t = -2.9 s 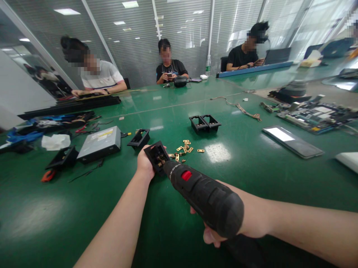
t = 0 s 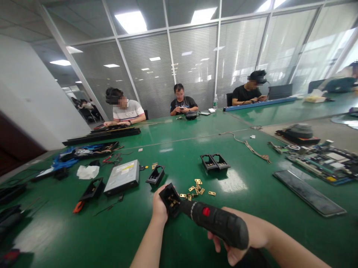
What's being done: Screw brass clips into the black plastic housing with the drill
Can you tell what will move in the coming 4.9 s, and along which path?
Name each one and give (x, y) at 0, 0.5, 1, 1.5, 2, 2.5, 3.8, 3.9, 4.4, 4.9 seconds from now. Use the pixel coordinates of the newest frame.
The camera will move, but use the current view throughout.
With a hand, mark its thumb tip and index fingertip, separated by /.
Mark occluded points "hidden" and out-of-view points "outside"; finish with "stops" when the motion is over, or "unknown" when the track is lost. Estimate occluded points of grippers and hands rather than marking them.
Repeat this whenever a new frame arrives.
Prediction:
black cordless drill with red switch: (220, 223) (222, 200) (221, 210) (199, 207) (195, 198) (198, 203) (203, 211) (204, 212) (203, 235) (206, 236)
black plastic housing with brass clips: (171, 199) (171, 198) (172, 197) (161, 190) (162, 189) (160, 188) (167, 188) (167, 188) (168, 188) (174, 190)
right hand: outside/(212, 242) (224, 225)/(213, 210) (226, 249)/(209, 224) (195, 250)/(191, 226) (188, 236)/(179, 190) (199, 250)/(184, 185) unknown

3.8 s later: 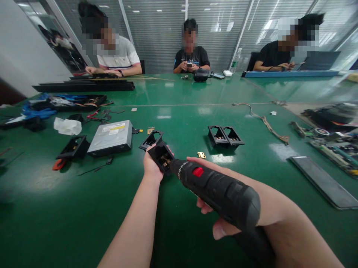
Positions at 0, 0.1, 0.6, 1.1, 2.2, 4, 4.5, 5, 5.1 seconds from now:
black cordless drill with red switch: (216, 199) (217, 200) (211, 226) (212, 224) (204, 222) (211, 228) (209, 225) (212, 222) (211, 222)
black plastic housing with brass clips: (162, 157) (162, 157) (163, 157) (171, 161) (170, 159) hidden (173, 160) (175, 158) (176, 158)
left hand: (155, 145)/(162, 145) (156, 145)/(163, 145) (159, 145)/(167, 145) (169, 147)/(174, 147) (170, 147)/(176, 147) unknown

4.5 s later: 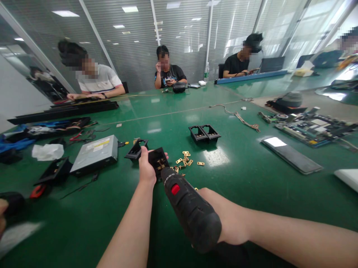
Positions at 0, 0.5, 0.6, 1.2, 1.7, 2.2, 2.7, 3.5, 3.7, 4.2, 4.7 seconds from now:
left hand: (143, 146)/(158, 150) (153, 145)/(160, 150) (153, 144)/(160, 150) (140, 146)/(160, 150) (139, 146)/(158, 151) (138, 146)/(158, 151) (151, 144)/(160, 151) (155, 145)/(160, 150) (143, 145)/(159, 151) stops
right hand: (191, 258)/(198, 235) (195, 256)/(201, 234) (195, 256)/(201, 234) (191, 257)/(200, 236) (192, 262)/(197, 235) (192, 262)/(195, 233) (191, 264)/(194, 231) (188, 263)/(195, 233) (188, 260)/(195, 233) (188, 259)/(197, 233) (189, 250)/(195, 232)

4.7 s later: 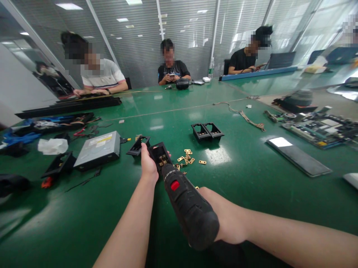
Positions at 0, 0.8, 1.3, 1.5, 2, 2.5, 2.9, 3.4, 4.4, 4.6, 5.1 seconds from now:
left hand: (143, 143)/(161, 148) (154, 148)/(160, 147) stops
right hand: (189, 250)/(195, 232) (189, 249)/(196, 232) (188, 250)/(195, 232) (188, 250)/(195, 234) outside/(196, 236) outside/(193, 235) outside/(192, 233) outside/(189, 230) outside/(192, 232) outside/(192, 233) outside/(190, 235)

